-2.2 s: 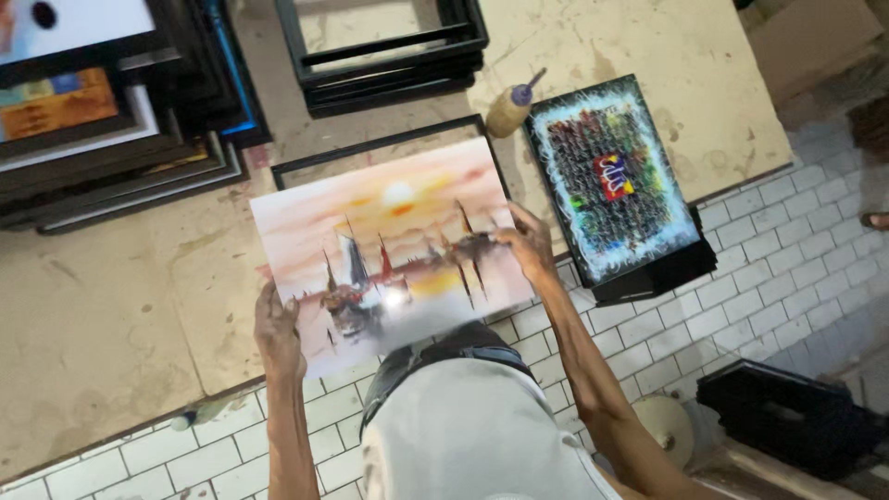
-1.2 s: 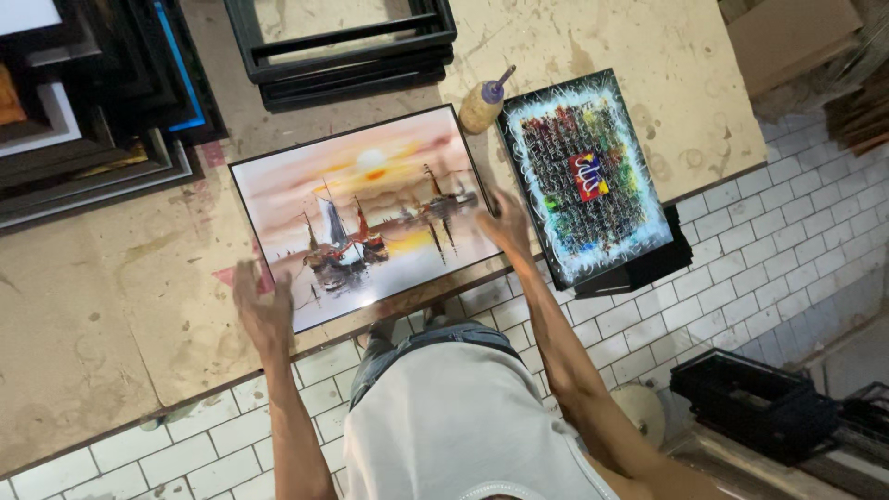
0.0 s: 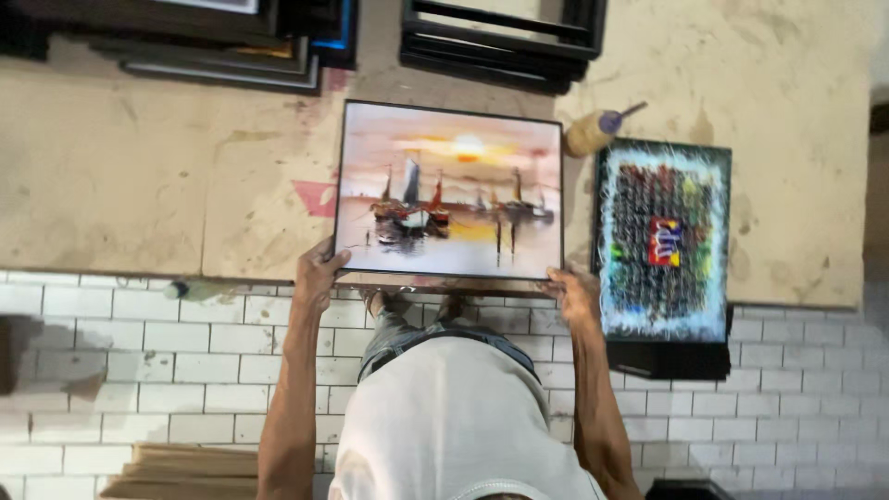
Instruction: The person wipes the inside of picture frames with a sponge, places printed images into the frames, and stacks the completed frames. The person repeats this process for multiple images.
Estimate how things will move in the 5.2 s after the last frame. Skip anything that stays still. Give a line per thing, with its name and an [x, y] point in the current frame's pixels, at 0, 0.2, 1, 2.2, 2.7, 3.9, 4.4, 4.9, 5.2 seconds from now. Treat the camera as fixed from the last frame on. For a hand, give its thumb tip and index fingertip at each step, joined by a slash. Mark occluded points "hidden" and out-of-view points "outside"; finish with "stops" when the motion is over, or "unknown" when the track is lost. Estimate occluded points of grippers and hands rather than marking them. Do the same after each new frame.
sailboat sunset print: [450, 190] [444, 196] outside outside outside outside outside outside hidden
black picture frame: [450, 190] [444, 196] outside outside outside outside outside outside hidden
black picture frame: [507, 14] [507, 14] [507, 14] [507, 14] [507, 14] [507, 14] outside [420, 174] [387, 239]
left hand: [352, 249]/[351, 228] [347, 254]/[344, 231] [68, 58]/[54, 22] outside outside [55, 137]/[66, 130] [389, 267]/[390, 259] [358, 264]/[331, 249] [288, 248]/[277, 234]
right hand: [549, 266]/[551, 263] [546, 284]/[539, 269] outside outside outside [457, 87]/[478, 65] [488, 49]/[481, 40] [532, 208]/[512, 214] [631, 123]/[573, 105]

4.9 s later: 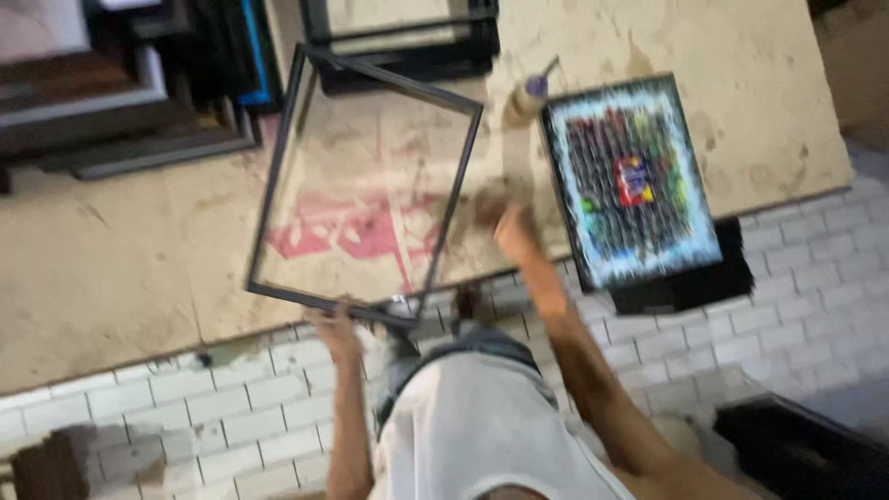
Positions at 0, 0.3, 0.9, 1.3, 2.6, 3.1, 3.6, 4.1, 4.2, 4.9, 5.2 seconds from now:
black picture frame: [365, 186] [354, 256] [385, 213] [365, 225] [333, 230] [349, 226] [362, 221] [384, 215] [388, 215] [397, 229] [396, 228]
glue squeeze bottle with purple nozzle: [526, 99] [527, 103] [559, 134] [430, 223] [363, 264] [338, 196] [319, 135] [386, 158] [425, 147] [481, 163] [507, 278]
left hand: [344, 289]/[315, 282] [273, 294]/[258, 283] [301, 222]/[287, 211] [346, 302]/[298, 273] [356, 318]/[292, 274] [358, 318]/[302, 270] [358, 319]/[302, 270] [357, 320]/[309, 268] [357, 323]/[310, 269] [355, 328]/[309, 274] [359, 330]/[311, 277]
right hand: [485, 185]/[468, 197] [556, 74]/[497, 75] [549, 155]/[551, 138] [429, 236]/[428, 218] [353, 274]/[353, 265] [326, 197]/[325, 192] [298, 140]/[305, 126] [358, 163]/[374, 141] [397, 152]/[413, 131] [462, 170]/[472, 138] [494, 283]/[493, 253]

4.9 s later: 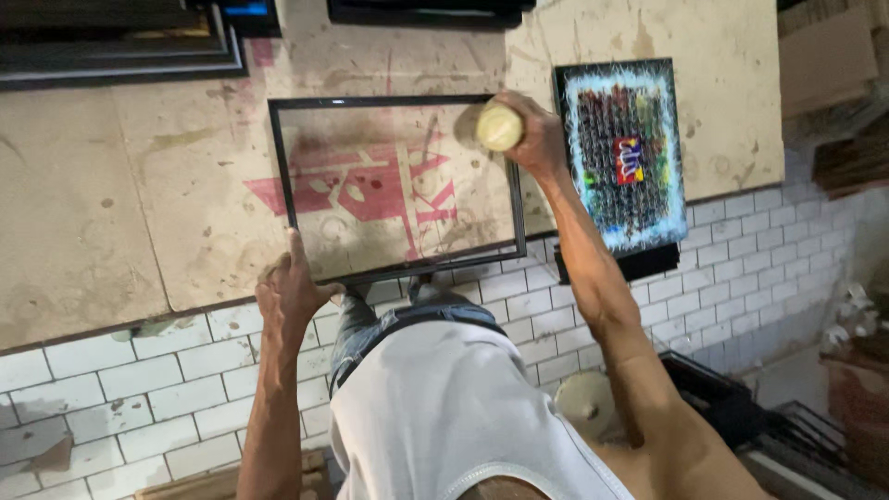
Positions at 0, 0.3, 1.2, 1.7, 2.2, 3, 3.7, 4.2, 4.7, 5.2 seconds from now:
Arabic calligraphy print: [626, 160] [626, 160] [626, 160] [626, 160] [626, 160] [626, 160] [626, 160] [610, 169] [611, 170] [619, 171]
glue squeeze bottle with purple nozzle: [500, 125] [508, 246] [519, 298] [495, 226] [311, 233] [547, 142] [542, 94] stops
left hand: [341, 291]/[292, 230] [346, 294]/[293, 234] [343, 301]/[293, 240] [347, 297]/[293, 235] [334, 299]/[307, 249] [321, 297]/[283, 229] [456, 264]/[457, 238] [584, 253]/[603, 248] [582, 265]/[610, 252] [596, 262]/[618, 257]
right hand: [479, 130]/[496, 97] [494, 250]/[498, 220] [508, 305]/[507, 269] [484, 249]/[487, 220] [309, 261]/[306, 236] [549, 124]/[537, 124] [624, 186]/[618, 177] [678, 243]/[681, 232] [678, 242]/[679, 234] [694, 239]/[696, 234]

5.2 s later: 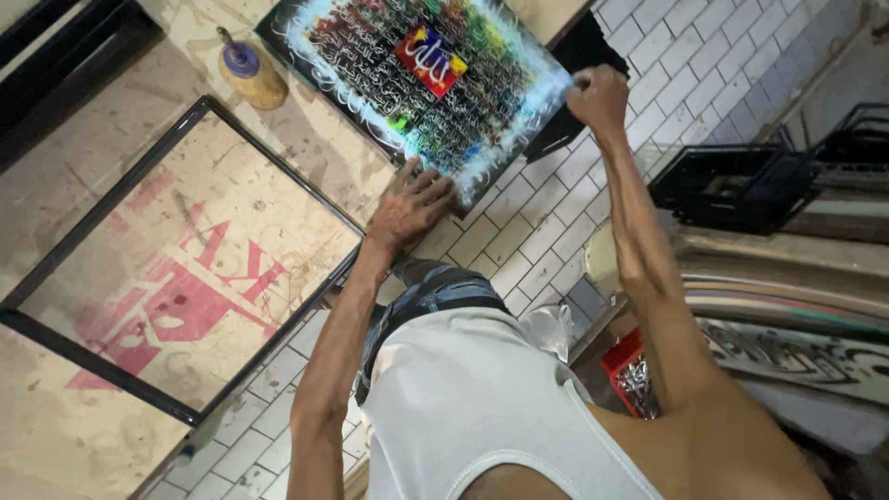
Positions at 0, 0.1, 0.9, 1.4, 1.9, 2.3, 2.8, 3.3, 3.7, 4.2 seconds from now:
black picture frame: [190, 258] [190, 258] [190, 258] [190, 258] [190, 258] [189, 251] [186, 253] [211, 241] [211, 233] [211, 231]
Arabic calligraphy print: [429, 62] [433, 62] [488, 154] [380, 180] [218, 237] [214, 235] [209, 238] [221, 232] [219, 223] [220, 223]
left hand: [451, 201]/[469, 183] [456, 203]/[473, 191] [394, 131]/[355, 108] [252, 308]/[228, 290] [136, 372]/[98, 368] [126, 364]/[94, 360] [119, 365]/[85, 360] [195, 385]/[172, 381] [203, 392]/[176, 382] [178, 353]/[136, 362]
right hand: [568, 78]/[568, 68] [573, 82]/[572, 84] [567, 186]/[561, 171] [492, 166]/[492, 121] [288, 184]/[274, 136] [267, 182]/[257, 134] [259, 195]/[243, 128] [368, 217]/[359, 177] [370, 200]/[360, 172] [324, 199]/[340, 165]

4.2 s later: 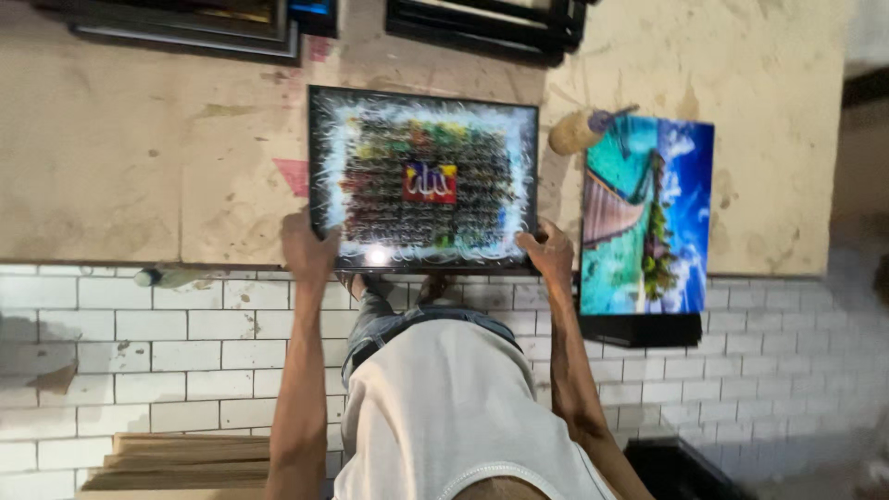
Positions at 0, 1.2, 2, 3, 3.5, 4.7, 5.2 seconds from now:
black picture frame: [424, 181] outside outside outside outside hidden hidden
black picture frame: hidden outside outside outside outside [438, 172] [438, 157]
Arabic calligraphy print: [428, 182] outside outside outside outside hidden hidden
glue squeeze bottle with purple nozzle: [578, 131] [578, 131] [578, 131] [578, 131] [581, 148] [670, 232] [693, 174]
left hand: [340, 225]/[312, 202] outside outside [265, 90]/[264, 76] outside [342, 176]/[327, 145] [359, 186]/[333, 153]
right hand: [513, 233]/[535, 225] outside outside [574, 155]/[520, 122] [607, 143]/[569, 120] [664, 239]/[671, 216] [639, 192]/[700, 137]

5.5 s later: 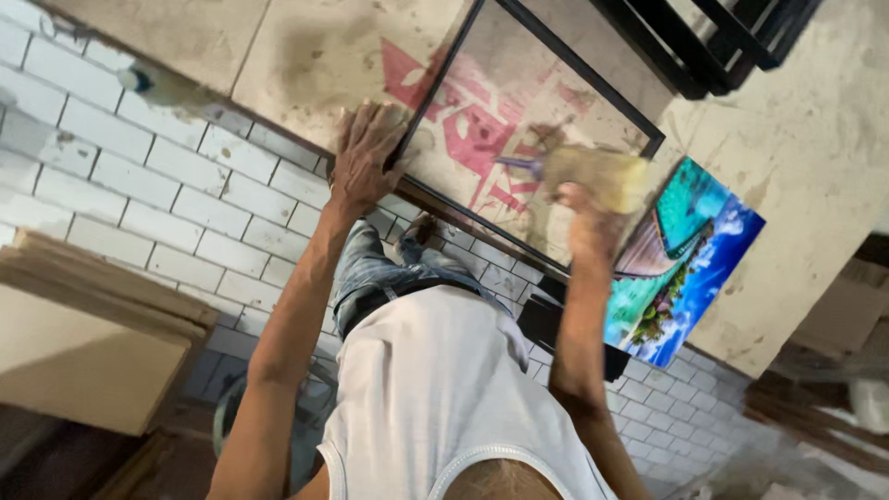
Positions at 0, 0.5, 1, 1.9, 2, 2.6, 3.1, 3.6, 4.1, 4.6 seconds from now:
black picture frame: [525, 128] [516, 126] [518, 129] [521, 136] [521, 137] [522, 136] [524, 145] [523, 147] [514, 149] [511, 150]
glue squeeze bottle with purple nozzle: [590, 179] [492, 155] [478, 162] [546, 47] [558, 27] [560, 59] [691, 165] [634, 177] [559, 300] [617, 199]
left hand: [417, 155]/[409, 111] [431, 195]/[412, 115] [429, 197]/[412, 116] [426, 202]/[414, 125] [426, 203]/[413, 126] [421, 201]/[410, 121] [413, 198]/[409, 127] [421, 209]/[413, 121] [412, 212]/[404, 129] [405, 212]/[397, 133]
right hand: [573, 189]/[613, 149] [481, 160]/[492, 142] [466, 169]/[473, 150] [534, 48]/[538, 44] [545, 31]/[557, 18] [532, 50]/[574, 25] [671, 144]/[700, 142] [609, 174]/[643, 154] [543, 302]/[562, 279] [597, 196]/[624, 174]

